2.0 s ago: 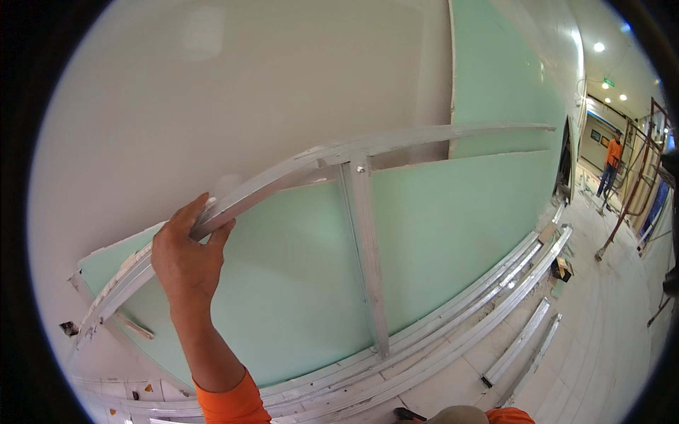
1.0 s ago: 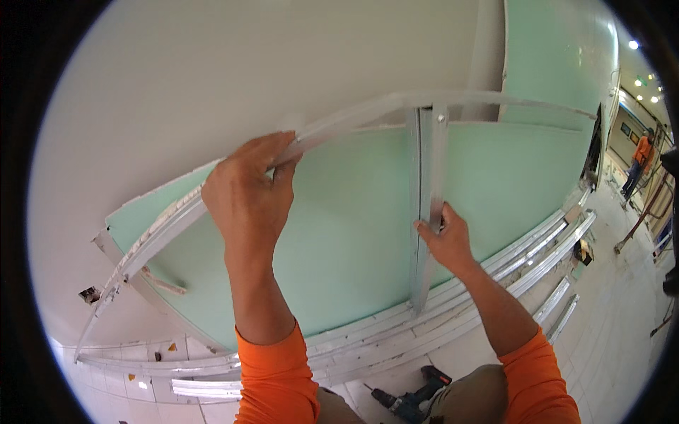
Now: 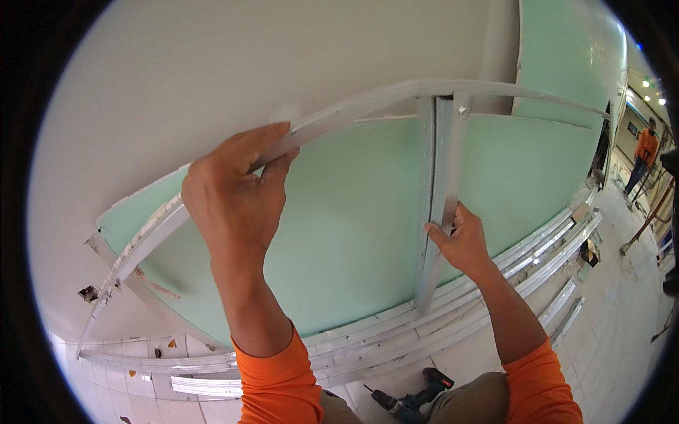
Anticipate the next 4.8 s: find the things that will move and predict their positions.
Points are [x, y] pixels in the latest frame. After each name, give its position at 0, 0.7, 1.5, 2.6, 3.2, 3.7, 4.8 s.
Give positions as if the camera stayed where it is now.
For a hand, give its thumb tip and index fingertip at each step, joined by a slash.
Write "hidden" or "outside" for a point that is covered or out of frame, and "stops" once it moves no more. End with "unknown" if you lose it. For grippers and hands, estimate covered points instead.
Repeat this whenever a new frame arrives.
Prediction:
long silver metal channel: [345, 111] [347, 106] [336, 81] [321, 119] [293, 66] [266, 66] [308, 58]
short doubled metal stud: [438, 204] [439, 195] [408, 200] [429, 216] [380, 202] [357, 204] [424, 181]
blue and black cordless drill: [412, 402] [412, 402] [396, 411] [516, 232] [341, 232] [395, 202] [464, 205]
left hand: [283, 154]/[281, 130] [281, 146]/[271, 123] [292, 130]/[256, 112] [243, 97]/[263, 91] [212, 64]/[201, 80] [211, 82]/[205, 114] [270, 122]/[253, 92]
right hand: [429, 225]/[441, 216] [418, 319]/[415, 303] [374, 407]/[362, 395] [500, 336]/[477, 313] [296, 273]/[305, 226] [374, 229]/[340, 207] [395, 211]/[373, 201]

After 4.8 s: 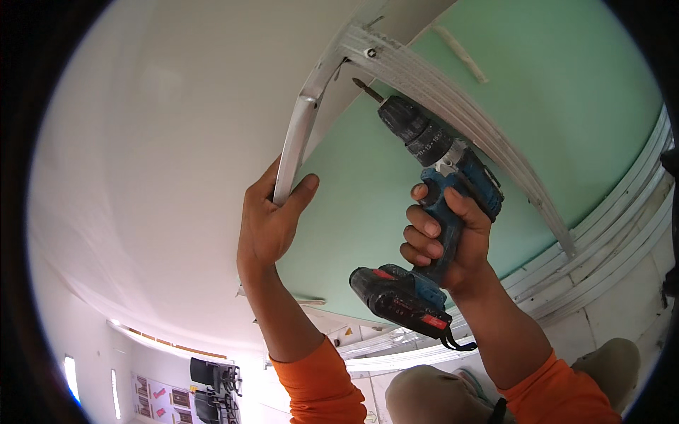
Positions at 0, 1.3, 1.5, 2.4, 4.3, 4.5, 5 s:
long silver metal channel: [306, 111] [316, 111] [327, 112] [343, 114] [354, 118] [354, 119] [358, 123]
short doubled metal stud: [483, 132] [482, 126] [484, 130] [488, 139] [488, 142] stops
blue and black cordless drill: [451, 191] [446, 186] [450, 190] [455, 194] hidden [451, 196] [432, 205]
left hand: [312, 178]/[296, 158] [327, 193]/[312, 163] [336, 192]/[320, 163] [343, 193]/[326, 154] [349, 193]/[334, 150] [348, 193]/[333, 151] [351, 199]/[335, 157]
right hand: [452, 187]/[422, 191] [453, 184]/[426, 186] [456, 191]/[431, 190] [462, 200]/[435, 197] unknown

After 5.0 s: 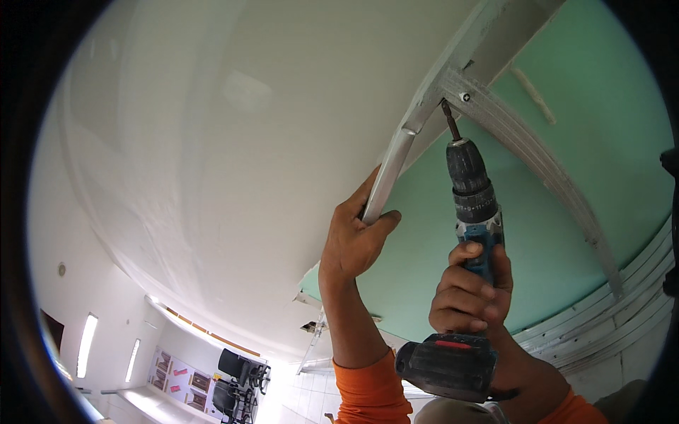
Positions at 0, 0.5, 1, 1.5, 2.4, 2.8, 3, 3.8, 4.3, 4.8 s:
long silver metal channel: [404, 139] [405, 146] [405, 147] [404, 147] [411, 135] [419, 129] [415, 132] stops
short doubled metal stud: [546, 170] [549, 180] [553, 182] [551, 180] [552, 181] [546, 187] [540, 189] [526, 192] stops
blue and black cordless drill: [477, 238] [474, 237] [468, 241] [468, 241] [497, 258] [480, 285] [454, 301] [473, 240] [471, 236] [475, 231]
left hand: [393, 222]/[380, 175] [395, 218]/[382, 170] [394, 217]/[381, 168] [392, 218]/[380, 169] [392, 216]/[376, 168] [397, 212]/[382, 171] [394, 203]/[382, 169] [400, 204]/[384, 172] [392, 212]/[384, 166] [393, 214]/[385, 166]
right hand: [498, 248]/[478, 246] [491, 246]/[473, 247] [486, 248]/[469, 249] [485, 249]/[467, 252] [485, 273]/[456, 258] [442, 323]/[446, 269] [428, 333]/[436, 278] [480, 274]/[481, 222] [481, 266]/[479, 217] [485, 261]/[485, 211]

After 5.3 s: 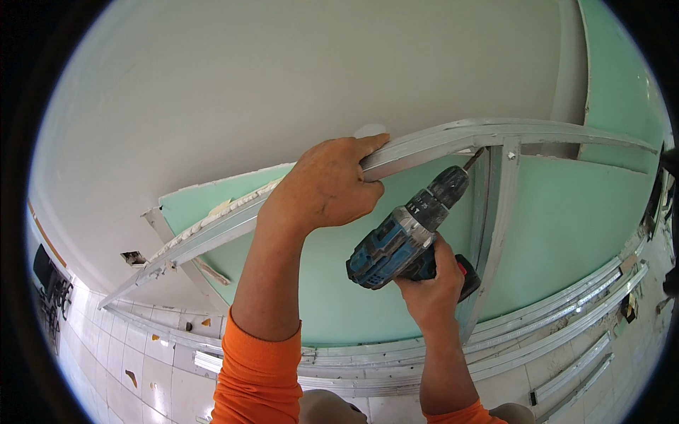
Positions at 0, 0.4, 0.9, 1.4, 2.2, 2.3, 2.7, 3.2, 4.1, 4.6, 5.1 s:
long silver metal channel: [437, 141] [437, 140] [437, 141] [436, 141] [417, 149] [419, 152] [455, 155] [435, 133] [440, 134] [449, 133] [454, 128]
short doubled metal stud: [495, 233] [496, 231] [495, 232] [490, 236] [479, 240] [479, 240] [490, 239] [484, 236] [488, 240] [480, 238] [554, 255]
blue and black cordless drill: [403, 241] [405, 239] [400, 239] [388, 256] [345, 312] [358, 336] [432, 415] outside outside stops
left hand: [364, 185]/[376, 139] [365, 185]/[377, 140] [364, 186]/[376, 141] [363, 185]/[376, 138] [374, 184]/[378, 143] [371, 185]/[376, 146] [370, 185]/[378, 149] [358, 179]/[369, 139] [372, 180]/[375, 146] [378, 173]/[382, 147] [375, 166]/[385, 123]
right hand: [394, 271]/[424, 231] [397, 269]/[428, 229] [392, 269]/[420, 235] [375, 282]/[405, 245] [353, 337]/[364, 297] [374, 355]/[374, 320] [447, 412]/[430, 402] outside/[415, 423] [477, 294]/[505, 256] [475, 265]/[488, 245] [539, 265]/[545, 263]

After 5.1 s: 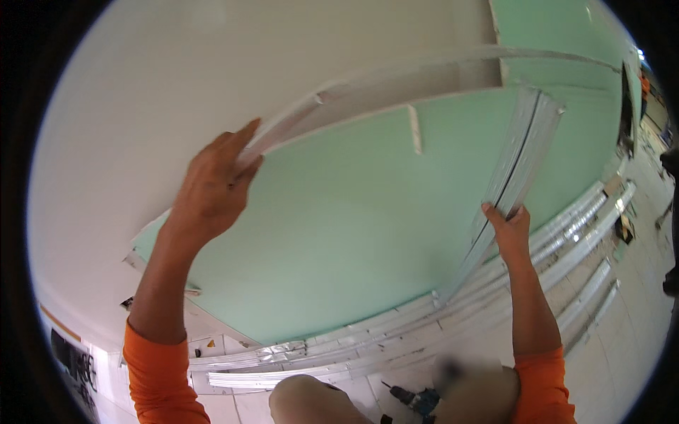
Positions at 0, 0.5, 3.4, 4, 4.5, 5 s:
long silver metal channel: [318, 101] [373, 146] [442, 305] [431, 316] [463, 302] [444, 280]
short doubled metal stud: [506, 191] [614, 269] hidden [547, 329] [547, 329] hidden
left hand: [253, 161]/[255, 123] [271, 220]/[285, 177] [385, 353]/[381, 302] [373, 363]/[372, 317] [387, 360]/[388, 324] [398, 348]/[398, 315]
right hand: [487, 205]/[496, 202] [618, 253]/[620, 256] [580, 221]/[565, 203] [588, 209]/[567, 192] [576, 208]/[554, 180] [428, 234]/[433, 199]

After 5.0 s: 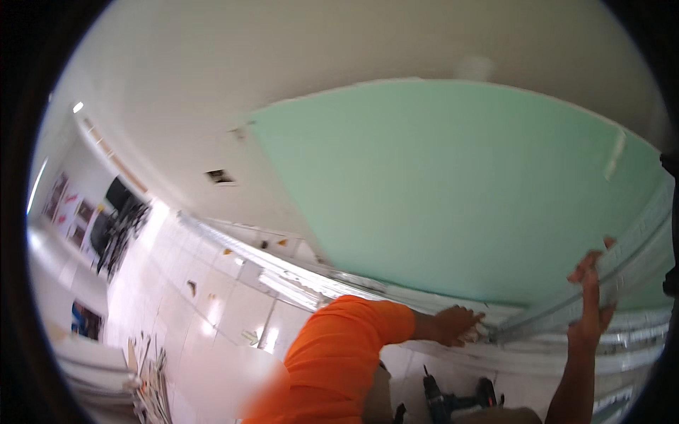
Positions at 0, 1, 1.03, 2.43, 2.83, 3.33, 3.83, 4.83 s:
long silver metal channel: [552, 313] [443, 172] [432, 169] [233, 215] [228, 235] [245, 274] [280, 302] [311, 314]
left hand: [462, 344]/[482, 314] [412, 357]/[400, 339] [401, 359]/[394, 341] [242, 191]/[228, 170] [229, 215]/[219, 205] [236, 257]/[230, 257] [265, 290]/[261, 289] [249, 297]/[254, 311]
right hand: [589, 272]/[602, 239] [435, 296]/[462, 244] [431, 294]/[458, 242] [339, 318]/[348, 268] [330, 301]/[334, 262] [330, 318]/[330, 286] [342, 329]/[338, 298] [348, 322]/[335, 301]

